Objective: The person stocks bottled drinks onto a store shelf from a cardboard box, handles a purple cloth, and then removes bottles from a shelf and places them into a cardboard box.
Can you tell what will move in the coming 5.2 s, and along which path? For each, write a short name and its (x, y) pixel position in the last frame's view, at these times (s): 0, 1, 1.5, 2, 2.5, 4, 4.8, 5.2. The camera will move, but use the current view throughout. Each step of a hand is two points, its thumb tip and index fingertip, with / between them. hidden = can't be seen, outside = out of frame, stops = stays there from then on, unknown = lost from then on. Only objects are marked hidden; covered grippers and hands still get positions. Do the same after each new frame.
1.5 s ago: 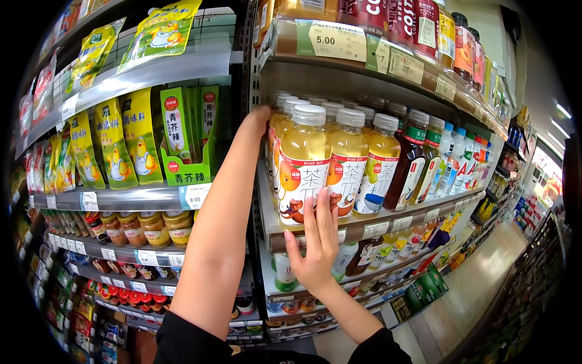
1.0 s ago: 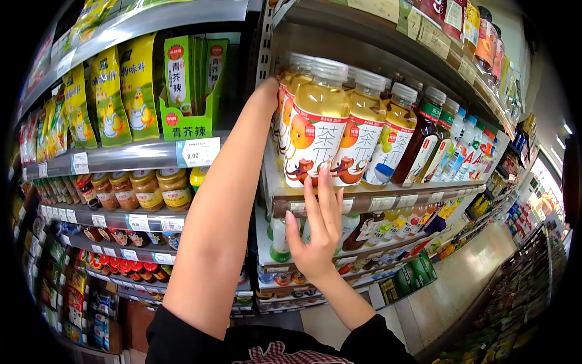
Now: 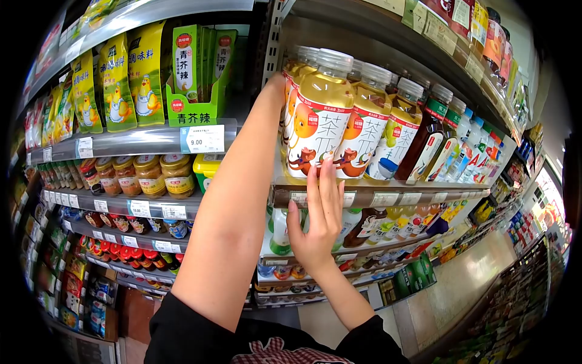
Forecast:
left hand: (289, 57)/(297, 66) (291, 67)/(299, 77) (324, 165)/(300, 115) (321, 192)/(305, 147) (334, 215)/(328, 176) (504, 304)/(499, 278) (446, 242)/(451, 227) (445, 234)/(447, 226)
right hand: (295, 203)/(312, 167) (285, 213)/(306, 174) (283, 212)/(303, 179) (308, 219)/(329, 188) (379, 244)/(400, 217) (444, 316)/(459, 301) (457, 300)/(465, 290) (457, 275)/(464, 264)

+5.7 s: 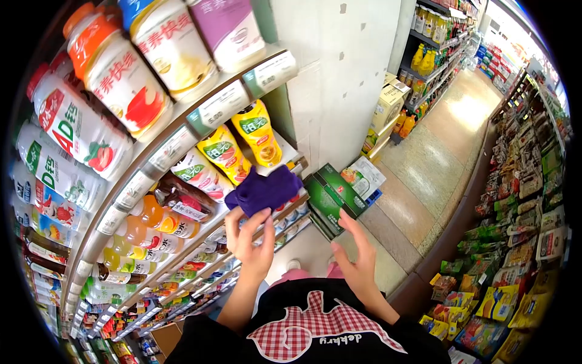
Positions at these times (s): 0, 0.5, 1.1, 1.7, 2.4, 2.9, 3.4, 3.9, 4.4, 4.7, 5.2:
purple cloth: (265, 190) (340, 215) (364, 221) (345, 217) (336, 222) (364, 221) (359, 220) (363, 216) (363, 217) (360, 227) (340, 221)
left hand: (269, 218)/(264, 211) (335, 243)/(346, 231) (342, 226)/(338, 225) (324, 205)/(339, 193) (313, 215)/(334, 194) (357, 227)/(337, 209) (349, 240)/(347, 221) (338, 241)/(328, 225) (373, 230)/(368, 224) (360, 222)/(356, 226) (296, 203)/(300, 195)
right hand: (335, 247)/(344, 215) (357, 230)/(363, 202) (377, 217)/(382, 204) (386, 237)/(381, 231) (370, 222)/(363, 206) (367, 216)/(366, 215) (376, 207)/(369, 207) (388, 201)/(379, 196) (377, 214)/(367, 209) (367, 224)/(360, 214) (389, 238)/(378, 229)

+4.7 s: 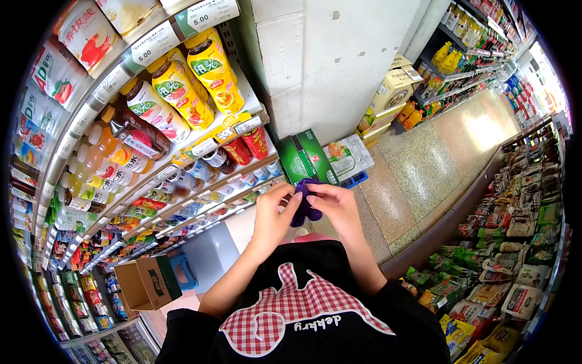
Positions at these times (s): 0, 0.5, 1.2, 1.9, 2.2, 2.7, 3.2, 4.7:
purple cloth: (306, 201) (286, 188) (263, 181) (315, 203) (309, 191) (321, 190) (305, 182) (302, 199)
left hand: (300, 194)/(295, 198) (228, 154)/(236, 147) (220, 172)/(241, 146) (266, 193)/(282, 198) (291, 208)/(309, 197) (276, 188)/(278, 188) (277, 182)/(275, 158) (262, 192)/(259, 185)
right hand: (310, 199)/(307, 186) (338, 224)/(328, 209) (279, 202)/(277, 175) (314, 187)/(307, 184) (332, 184)/(322, 174) (345, 181)/(339, 174) (338, 174)/(344, 158) (328, 193)/(334, 188)

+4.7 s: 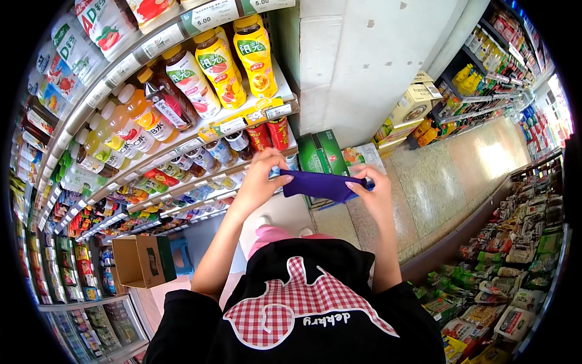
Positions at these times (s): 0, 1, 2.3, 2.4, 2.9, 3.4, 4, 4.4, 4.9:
purple cloth: (323, 186) (313, 196) (299, 200) (303, 198) (319, 174) (329, 179) (322, 184) (299, 199) hidden
left hand: (286, 174)/(284, 166) (318, 197)/(310, 166) (299, 213)/(301, 193) (298, 211)/(301, 195) (287, 208)/(283, 192) (261, 225)/(264, 212) (223, 259)/(227, 243) (200, 271)/(198, 259) (171, 290)/(172, 286)
right hand: (348, 184)/(354, 180) (333, 189)/(335, 172) (314, 215)/(321, 177) (315, 213)/(313, 189) (328, 175)/(328, 174) (337, 188)/(347, 177) (326, 198)/(341, 183) (255, 224)/(260, 207) (166, 278)/(165, 269)

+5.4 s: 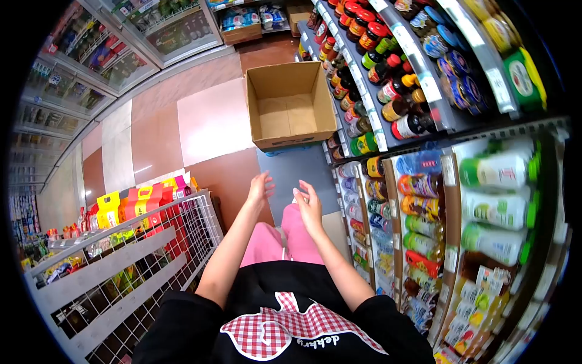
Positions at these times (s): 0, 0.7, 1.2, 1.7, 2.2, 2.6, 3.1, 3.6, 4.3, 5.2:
open cardboard box: (290, 105) (291, 107) (227, 103) (213, 116) (220, 128) stops
blue plastic stool: (289, 149) (289, 149) (289, 149) (289, 149) (289, 149) (289, 149) (287, 129) (300, 175) (302, 234) (282, 232)
left hand: (267, 170)/(267, 172) (273, 139)/(278, 141) (216, 137)/(219, 137) (213, 139)/(217, 138) (228, 143)/(233, 144) (262, 158)/(269, 158) (270, 161)/(276, 163) (290, 172)/(289, 167) (305, 225)/(310, 223) (277, 243)/(279, 242)
right hand: (294, 189)/(300, 181) (290, 175)/(294, 172) (261, 167)/(267, 164) (259, 169)/(264, 167) (274, 150)/(279, 154) (283, 133)/(288, 143) (290, 137)/(294, 145) (306, 186)/(310, 192) (314, 245)/(322, 246) (284, 252)/(284, 248)

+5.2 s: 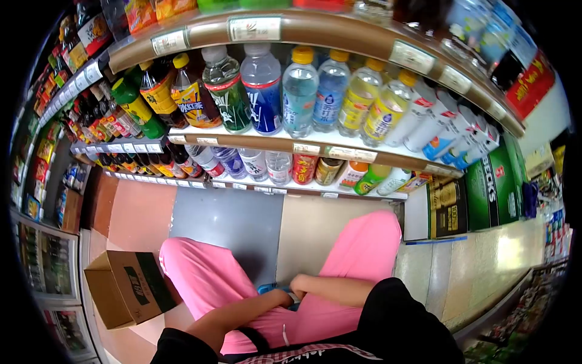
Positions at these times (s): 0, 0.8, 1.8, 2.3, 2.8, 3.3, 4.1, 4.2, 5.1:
open cardboard box: (130, 288) (130, 288) (129, 284) (148, 260) (157, 252) (136, 246) stops
blue plastic stool: (276, 293) (306, 290) (306, 290) (306, 290) (306, 290) hidden hidden hidden hidden
left hand: (285, 309)/(289, 304) (128, 238)/(118, 231) (136, 284)/(135, 282) (172, 268)/(170, 264) (184, 266)/(183, 263) (161, 218)/(147, 204) (222, 188)/(215, 173) (223, 186)/(215, 171) outside
right hand: (305, 304)/(301, 302) (259, 268)/(250, 242) (269, 220)/(259, 207) (259, 208)/(252, 193) (267, 208)/(261, 189) (96, 347)/(74, 320) unknown

